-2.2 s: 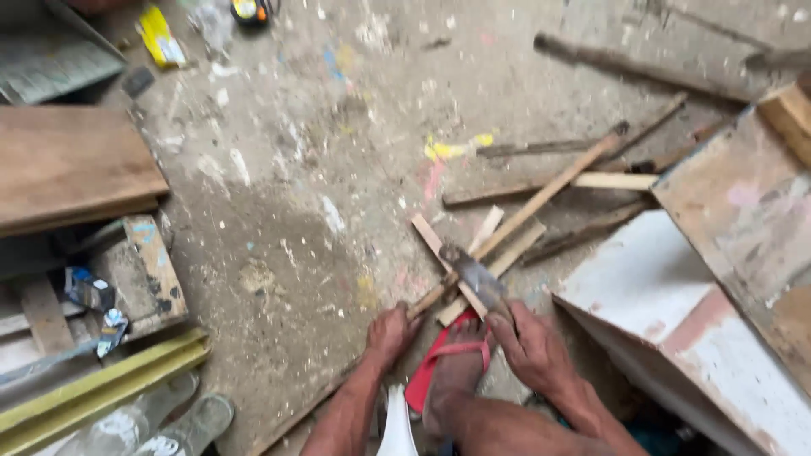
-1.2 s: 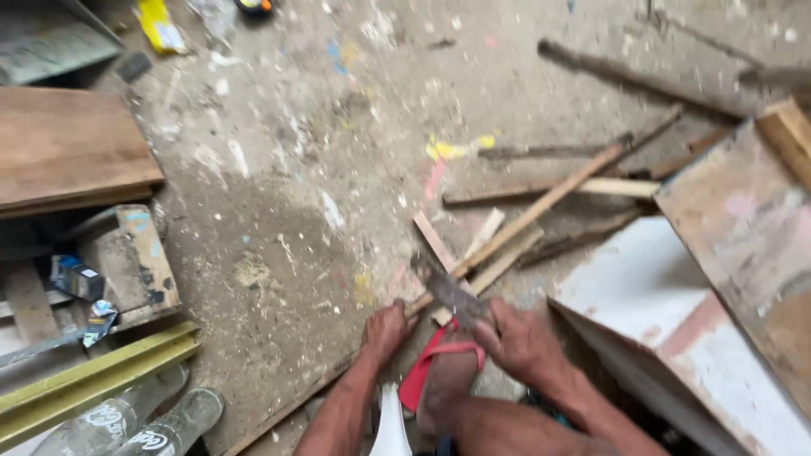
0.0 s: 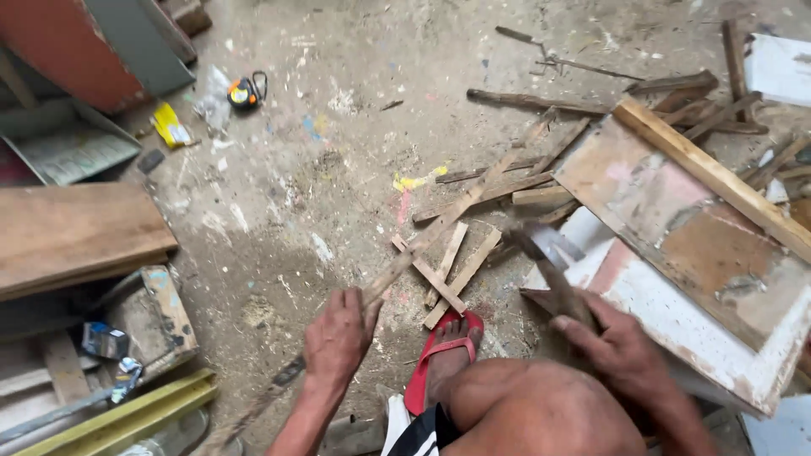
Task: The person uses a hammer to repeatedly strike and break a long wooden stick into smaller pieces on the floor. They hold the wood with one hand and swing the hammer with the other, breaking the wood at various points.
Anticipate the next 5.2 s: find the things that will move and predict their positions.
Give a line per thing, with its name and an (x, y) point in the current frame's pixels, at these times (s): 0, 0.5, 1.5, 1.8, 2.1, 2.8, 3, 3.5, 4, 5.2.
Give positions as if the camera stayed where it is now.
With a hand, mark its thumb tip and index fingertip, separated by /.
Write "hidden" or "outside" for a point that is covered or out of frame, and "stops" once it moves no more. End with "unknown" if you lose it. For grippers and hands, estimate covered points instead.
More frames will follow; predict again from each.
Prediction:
claw hammer with wooden handle: (564, 289) (563, 301) (603, 347) (598, 341) (596, 342) (588, 363) (604, 376) (537, 356) (658, 369) (526, 374)
long wooden stick: (378, 289) (341, 268) (461, 194) (504, 176) (524, 158) (481, 146) (468, 168) (501, 168) (552, 187) (380, 186)
left hand: (375, 302)/(353, 303) (362, 254)/(356, 262) (531, 227)/(491, 236) (553, 233)/(519, 234) (564, 243)/(542, 230) (534, 217)/(503, 220) (531, 235)/(494, 233) (548, 231)/(553, 227) (564, 260)/(561, 267) (455, 249)/(450, 229)
right hand: (564, 333)/(557, 303) (620, 335)/(599, 297) (634, 397)/(663, 370) (623, 397)/(655, 379) (619, 399)/(647, 389) (580, 389)/(598, 387) (607, 414)/(620, 410) (565, 394)/(564, 382) (718, 389)/(693, 366) (551, 406)/(553, 394)

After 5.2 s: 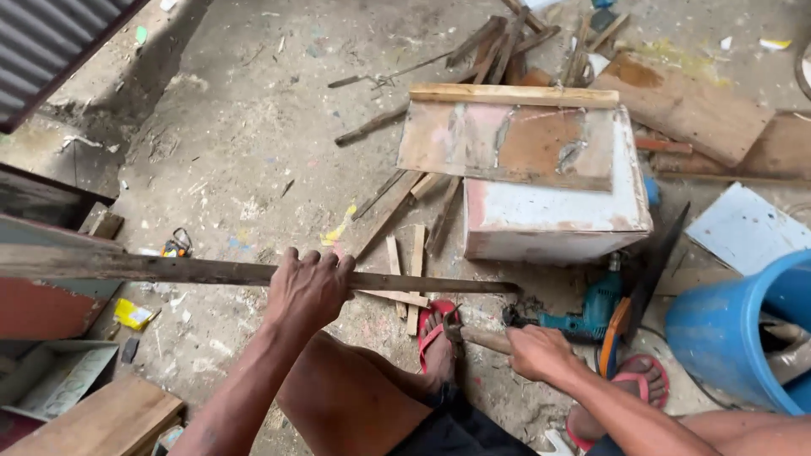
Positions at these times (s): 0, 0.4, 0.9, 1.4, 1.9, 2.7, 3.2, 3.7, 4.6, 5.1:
claw hammer with wooden handle: (492, 341) (497, 332) (453, 288) (475, 288) (458, 289) (458, 288) (404, 281) (399, 273) (417, 276) (485, 312)
long wooden stick: (253, 274) (212, 357) (325, 362) (352, 313) (371, 326) (367, 310) (369, 339) (371, 345) (364, 341) (364, 349)
left hand: (346, 283)/(335, 269) (246, 356)/(233, 358) (354, 329)/(345, 341) (358, 314)/(349, 320) (377, 321)/(370, 327) (378, 302)/(373, 299) (382, 315)/(373, 327) (384, 321)/(373, 323) (377, 316)/(365, 322) (372, 320)/(381, 326)
right hand: (524, 354)/(522, 343) (511, 360)/(518, 357) (461, 325)/(457, 313) (470, 322)/(470, 312) (465, 322)/(463, 313) (467, 321)/(468, 312) (411, 300)/(417, 298) (402, 292)/(418, 296) (424, 293)/(438, 300) (491, 338)/(500, 345)

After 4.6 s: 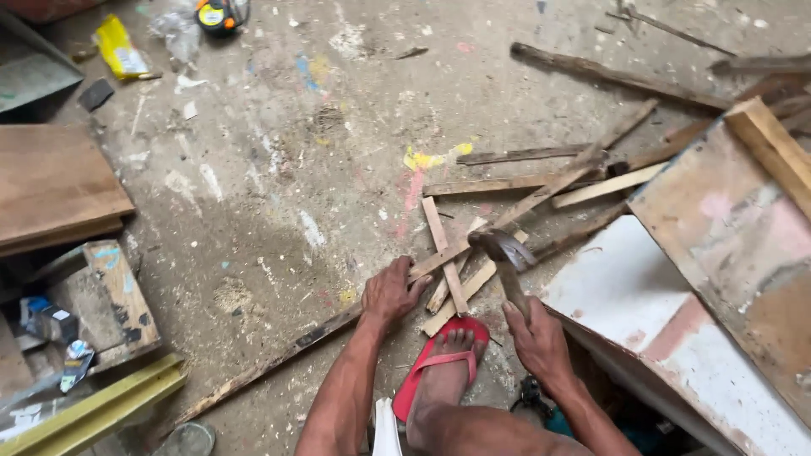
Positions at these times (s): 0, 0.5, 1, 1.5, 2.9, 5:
claw hammer with wooden handle: (512, 281) (534, 355) (520, 360) (518, 364) (526, 270) (503, 400)
long wooden stick: (395, 284) (387, 286) (390, 282) (405, 283) (401, 283) (324, 181)
left hand: (427, 273)/(407, 263) (414, 267)/(416, 277) (419, 264)/(413, 290) (474, 255)/(466, 236) (447, 248)/(432, 263) (416, 230)/(428, 214)
right hand: (507, 307)/(512, 322) (522, 385)/(523, 394) (512, 392)/(513, 395) (510, 398)/(516, 398) (518, 296)/(528, 282) (518, 450)/(509, 429)

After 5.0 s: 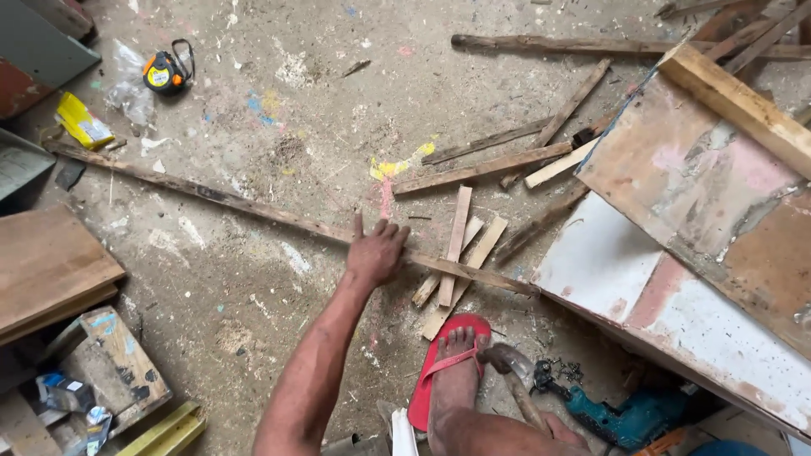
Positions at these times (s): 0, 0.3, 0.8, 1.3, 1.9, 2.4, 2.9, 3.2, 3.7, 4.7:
claw hammer with wooden handle: (523, 395) (531, 369) (523, 325) (495, 322) (483, 310) (534, 333) (521, 318) (499, 297) (552, 358) (527, 331)
long wooden stick: (294, 220) (291, 216) (293, 225) (291, 222) (287, 219) (274, 217) (274, 217) (266, 204) (261, 207) (253, 209)
left hand: (394, 248)/(403, 229) (391, 246)/(392, 244) (400, 250)/(399, 250) (416, 266)/(401, 253) (404, 257)/(397, 252) (382, 252)/(390, 246) (376, 252)/(386, 242) (378, 253)/(388, 244) (375, 251)/(385, 237) (393, 248)/(385, 252)
right hand: (548, 444)/(536, 424) (531, 407)/(531, 399) (510, 351)/(521, 333) (493, 346)/(502, 328) (486, 336)/(494, 317) (527, 362)/(530, 376) (514, 351)/(523, 355) (497, 336)/(513, 330) (546, 388)/(544, 398) (525, 367)/(526, 377)

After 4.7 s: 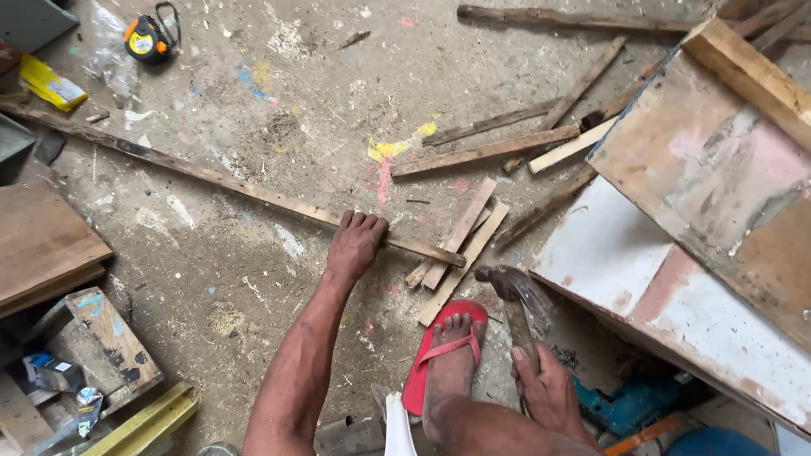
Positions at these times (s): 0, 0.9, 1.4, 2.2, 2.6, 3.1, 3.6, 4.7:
claw hammer with wooden handle: (521, 323) (491, 317) (529, 334) (518, 314) (519, 323) (523, 321) (500, 311) (491, 274)
long wooden stick: (241, 186) (234, 194) (243, 205) (232, 194) (230, 189) (236, 187) (241, 194) (241, 187)
left hand: (387, 233)/(378, 236) (389, 234)/(387, 234) (387, 243)/(387, 240) (380, 234)/(381, 229) (382, 245)/(390, 234) (413, 256)/(393, 242) stops
right hand: (517, 359)/(517, 369) (489, 335)/(498, 335) (519, 357)/(527, 356) (516, 354)/(518, 363) (516, 357)/(517, 371) (520, 352)/(521, 361) (499, 333)/(506, 325) (499, 308)/(503, 307)

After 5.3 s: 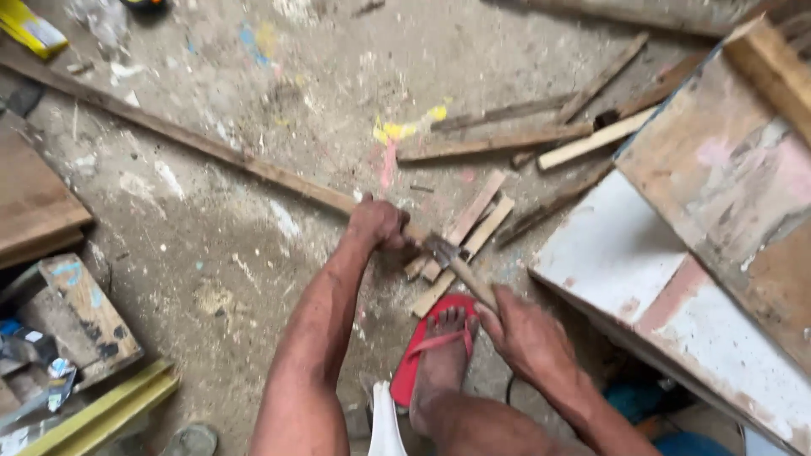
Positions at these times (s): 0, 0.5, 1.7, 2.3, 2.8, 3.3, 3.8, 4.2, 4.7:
claw hammer with wooden handle: (471, 281) (510, 302) (532, 331) (490, 310) (499, 286) (463, 271) (547, 295) (505, 314) (490, 310)
left hand: (390, 241)/(392, 237) (399, 242)/(399, 240) (408, 236)/(387, 220) (400, 236)/(392, 233) (397, 238)/(394, 234) (399, 235)/(394, 235) (418, 235)/(381, 231) (419, 249)/(379, 241) (421, 247)/(379, 238)
right hand: (490, 318)/(499, 303) (496, 335)/(502, 332) (521, 365)/(533, 358) (482, 315)/(481, 313) (488, 304)/(501, 299) (441, 308)/(461, 287) (531, 321)/(547, 284) (485, 345)/(493, 328) (485, 325)/(486, 314)

